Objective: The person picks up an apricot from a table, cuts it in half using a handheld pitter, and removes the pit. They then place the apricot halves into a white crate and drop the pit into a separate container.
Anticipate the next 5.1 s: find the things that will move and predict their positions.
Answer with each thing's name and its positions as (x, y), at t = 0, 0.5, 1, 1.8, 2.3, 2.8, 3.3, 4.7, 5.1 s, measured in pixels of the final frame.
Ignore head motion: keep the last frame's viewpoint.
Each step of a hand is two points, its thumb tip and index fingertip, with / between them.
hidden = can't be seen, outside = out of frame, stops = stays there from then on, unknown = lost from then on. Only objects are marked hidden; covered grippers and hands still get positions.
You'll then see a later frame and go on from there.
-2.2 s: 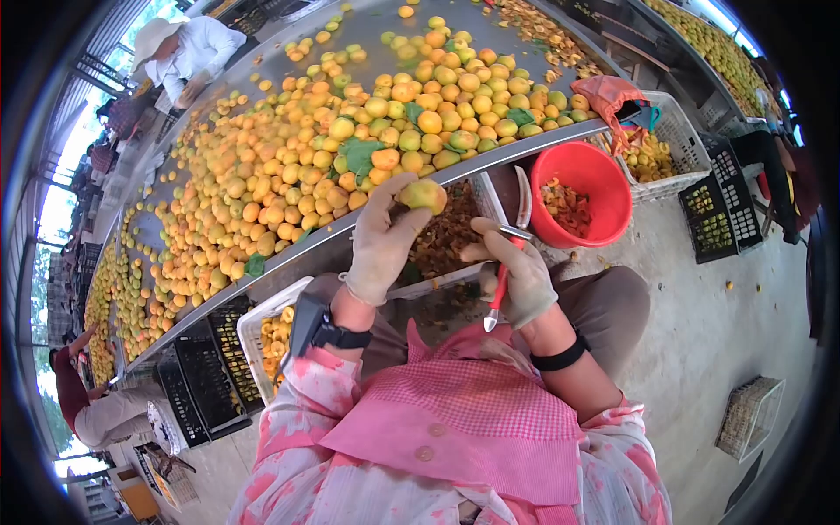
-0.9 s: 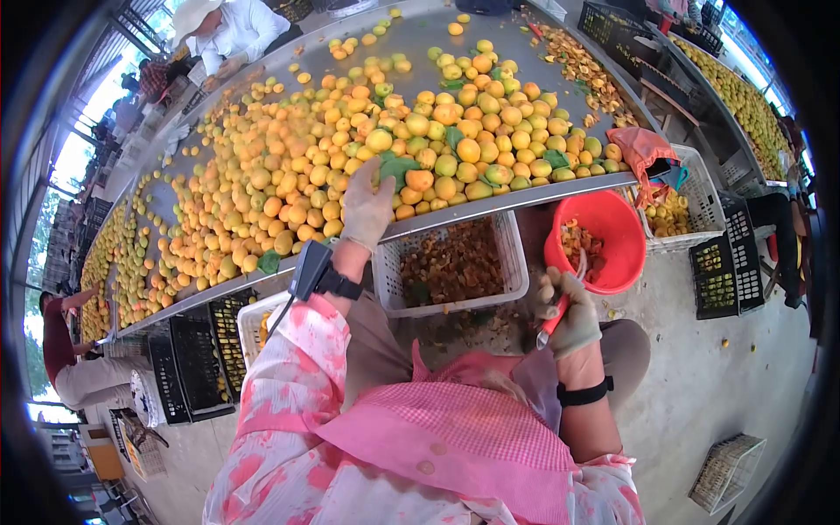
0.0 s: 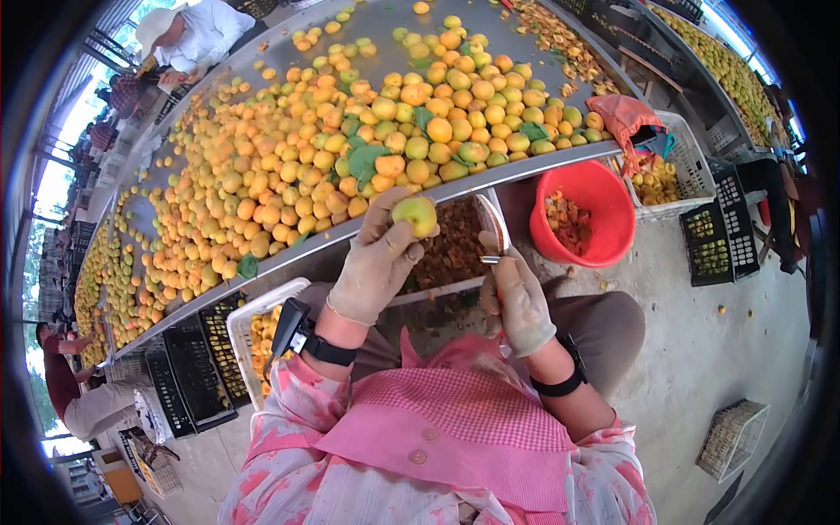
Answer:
red-handled pitting knife: (499, 259) (483, 314) (509, 325) (517, 319) (509, 310) (520, 294) (590, 239) (608, 220) (615, 232)
yellow-green apricot: (415, 217) (431, 289) (427, 298) (451, 293) (463, 255) (485, 237) (563, 185) (585, 178) (571, 201)
left hand: (409, 226)/(406, 188) (434, 315)/(433, 246) (415, 310)/(440, 264) (442, 314)/(456, 259) (465, 277)/(459, 225) (478, 255)/(475, 209) (563, 207)/(557, 169) (575, 172)/(580, 167) (566, 228)/(569, 182)
right hand: (510, 256)/(487, 240) (483, 324)/(476, 302) (495, 339)/(498, 318) (512, 328)/(501, 327) (522, 299)/(497, 336) (536, 283)/(516, 318) (597, 236)/(596, 251) (615, 216)/(596, 232) (616, 225)/(596, 225)

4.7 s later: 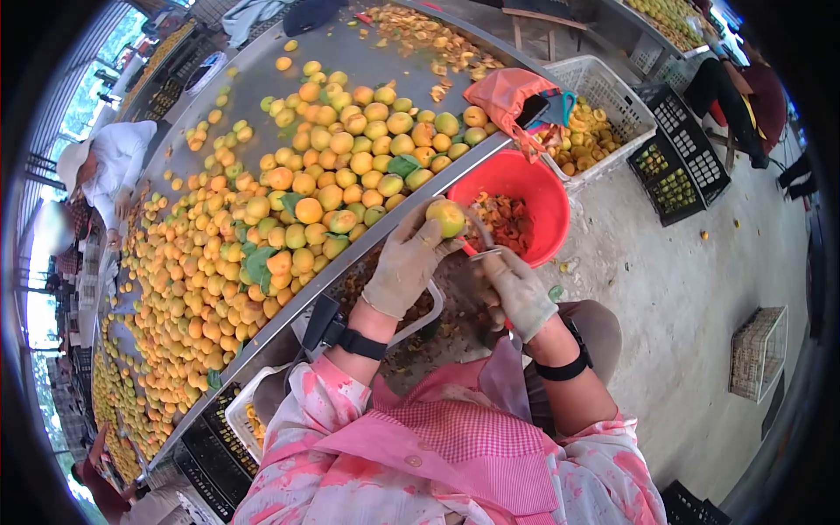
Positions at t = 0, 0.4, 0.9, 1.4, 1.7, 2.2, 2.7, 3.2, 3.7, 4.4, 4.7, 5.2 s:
red-handled pitting knife: (491, 252) (494, 271) (402, 355) (392, 364) (383, 377) (371, 387) (355, 397) (342, 417) (330, 438) (340, 442) (348, 436) (347, 441)
yellow-green apricot: (445, 218) (417, 268) (361, 359) (357, 385) (352, 392) (328, 384) (306, 405) (297, 410) (283, 438) (302, 440) stops
left hand: (428, 217)/(442, 201) (423, 297)/(412, 243) (378, 394)/(348, 330) (363, 407)/(349, 359) (351, 403)/(336, 363) (322, 400)/(320, 356) (292, 424)/(305, 371) (297, 433)/(297, 378) (268, 466)/(296, 400) (315, 464)/(310, 416) (306, 478)/(322, 412) (315, 479)/(319, 412)
right hand: (494, 246)/(483, 268) (488, 267)/(473, 267) (375, 373)/(368, 335) (362, 391)/(366, 353) (358, 396)/(367, 387) (363, 391)/(354, 375) (352, 405)/(344, 389) (336, 427)/(341, 419) (325, 453)/(333, 431) (334, 458)/(339, 430) (340, 453)/(345, 427) (337, 456)/(347, 434)

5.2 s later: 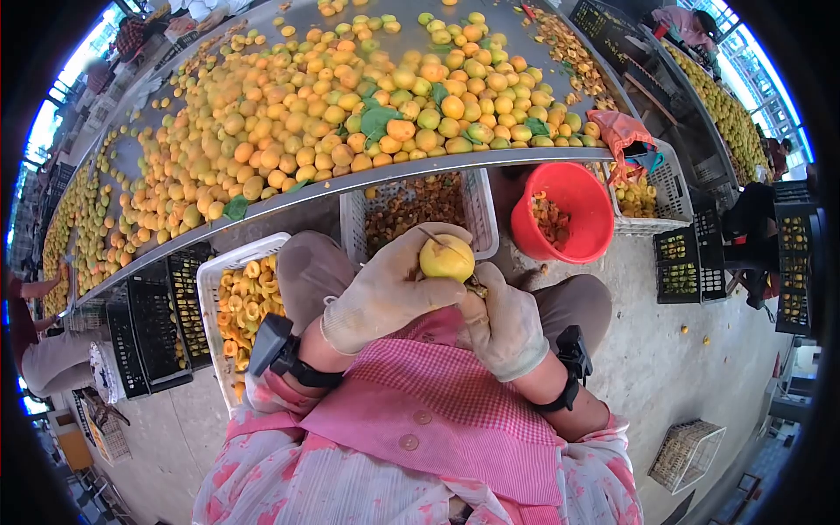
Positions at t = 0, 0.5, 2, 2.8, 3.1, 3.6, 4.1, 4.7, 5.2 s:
red-handled pitting knife: (474, 285) (480, 288) (487, 285) (484, 286) (474, 293) (477, 289) (475, 292) (465, 280) (458, 294)
left hand: (469, 296)/(467, 240) (479, 297)/(466, 232) (479, 296)/(469, 223) (473, 314)/(470, 233) (438, 295)/(459, 226) (461, 285)/(463, 230) (457, 294)/(451, 234) (449, 290)/(435, 225) (459, 276)/(455, 250)
right hand: (454, 300)/(469, 281) (453, 295)/(472, 276) (463, 296)/(470, 271) (454, 301)/(463, 275) (438, 305)/(450, 277) (449, 300)/(451, 283) (445, 303)/(456, 286) (439, 297)/(452, 276) (443, 293)/(456, 224)

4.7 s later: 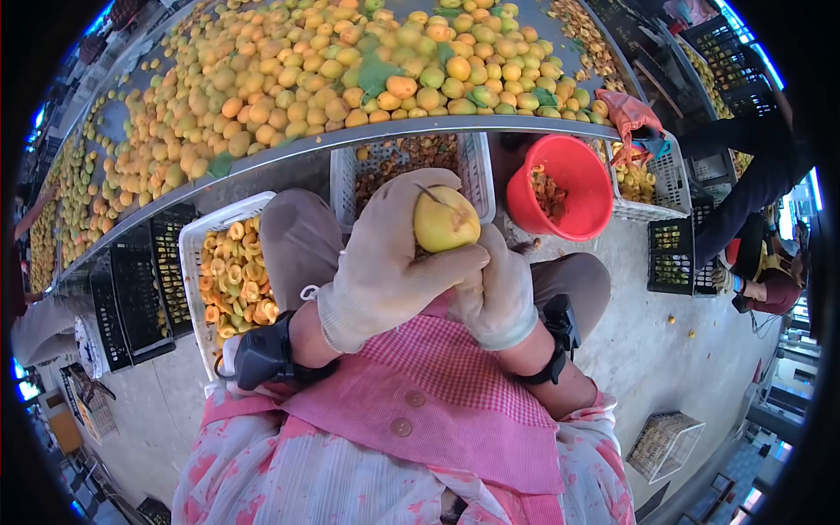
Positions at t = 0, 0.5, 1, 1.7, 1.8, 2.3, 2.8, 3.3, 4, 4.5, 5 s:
red-handled pitting knife: (472, 244) (462, 259) (462, 261) (456, 279) (455, 273) (447, 273) (440, 270) (446, 253) (373, 258) (322, 284) (253, 295)
yellow-green apricot: (445, 220) (448, 224) (447, 236) (437, 254) (435, 247) (431, 249) (414, 238) (403, 251) (337, 261) (287, 293) (224, 302)
left hand: (456, 254)/(443, 179) (464, 239)/(461, 211) (462, 252)/(457, 222) (447, 275)/(457, 239) (449, 269)/(451, 236) (423, 262)/(436, 241) (409, 253)/(419, 225) (411, 277)/(396, 236) (333, 276)/(342, 248) (288, 300)/(290, 273) (246, 313)/(233, 296)
right hand: (443, 261)/(457, 238) (446, 257)/(465, 182) (432, 272)/(438, 196) (422, 294)/(421, 220) (420, 287)/(423, 216) (415, 284)/(420, 220) (410, 280)/(411, 209) (409, 253)/(420, 202) (344, 243)/(342, 229) (297, 291)/(289, 265) (224, 290)/(226, 276)

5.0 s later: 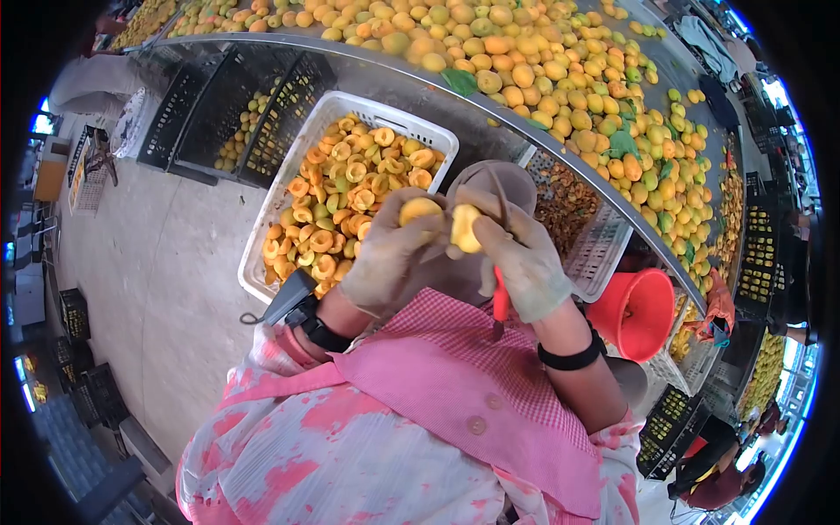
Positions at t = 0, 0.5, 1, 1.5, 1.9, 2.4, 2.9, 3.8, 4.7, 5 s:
red-handled pitting knife: (503, 249) (431, 224) (401, 223) (394, 220) (407, 227) (387, 231) (394, 218) (632, 268) (722, 366) (707, 344)
yellow-green apricot: (442, 220) (364, 208) (345, 213) (356, 220) (369, 222) (347, 224) (310, 205) (535, 177) (665, 300) (657, 300)
left hand: (449, 247)/(455, 224) (348, 218)/(339, 169) (336, 229)/(318, 189) (361, 234)/(347, 186) (375, 249)/(369, 190) (323, 235)/(346, 197) (284, 202)/(326, 199) (536, 185)/(535, 178) (666, 297)/(670, 285) (663, 288)/(668, 276)
right hand: (484, 221)/(468, 201) (408, 199)/(396, 177) (364, 209)/(364, 183) (355, 211)/(366, 211) (371, 220)/(371, 219) (355, 229)/(349, 221) (358, 204)/(374, 180) (615, 253)/(614, 292) (733, 328)/(708, 341) (697, 303)/(693, 307)

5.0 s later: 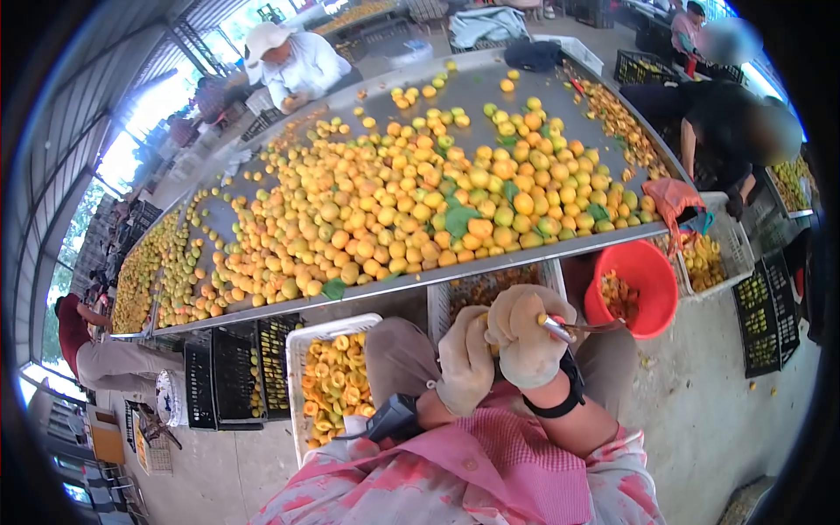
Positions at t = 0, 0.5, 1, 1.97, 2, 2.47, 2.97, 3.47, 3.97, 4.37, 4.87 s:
red-handled pitting knife: (562, 327) (562, 282) (582, 293) (539, 293) (521, 299) (453, 332) (535, 309) (539, 310) (522, 303) (557, 253) (520, 194)
yellow-green apricot: (491, 341) (489, 342) (490, 342) (445, 330) (438, 331) (406, 334) hidden hidden hidden hidden hidden
left hand: (486, 329)/(485, 315) (483, 340)/(477, 311) (490, 368)/(488, 325) (441, 335)/(442, 324) (430, 333)/(432, 321) (389, 328)/(410, 336) (337, 375)/(337, 369) (349, 395)/(346, 394) (346, 376)/(341, 370) (363, 295)/(365, 286) (440, 296)/(443, 283)
right hand: (494, 323)/(503, 324) (529, 264)/(531, 306) (556, 270)/(546, 317) (508, 288)/(501, 298) (484, 299)/(483, 301) (436, 350)/(434, 338) (519, 307)/(515, 315) (525, 311)/(519, 308) (511, 307)/(507, 304) (538, 259)/(537, 253) (517, 206)/(521, 188)

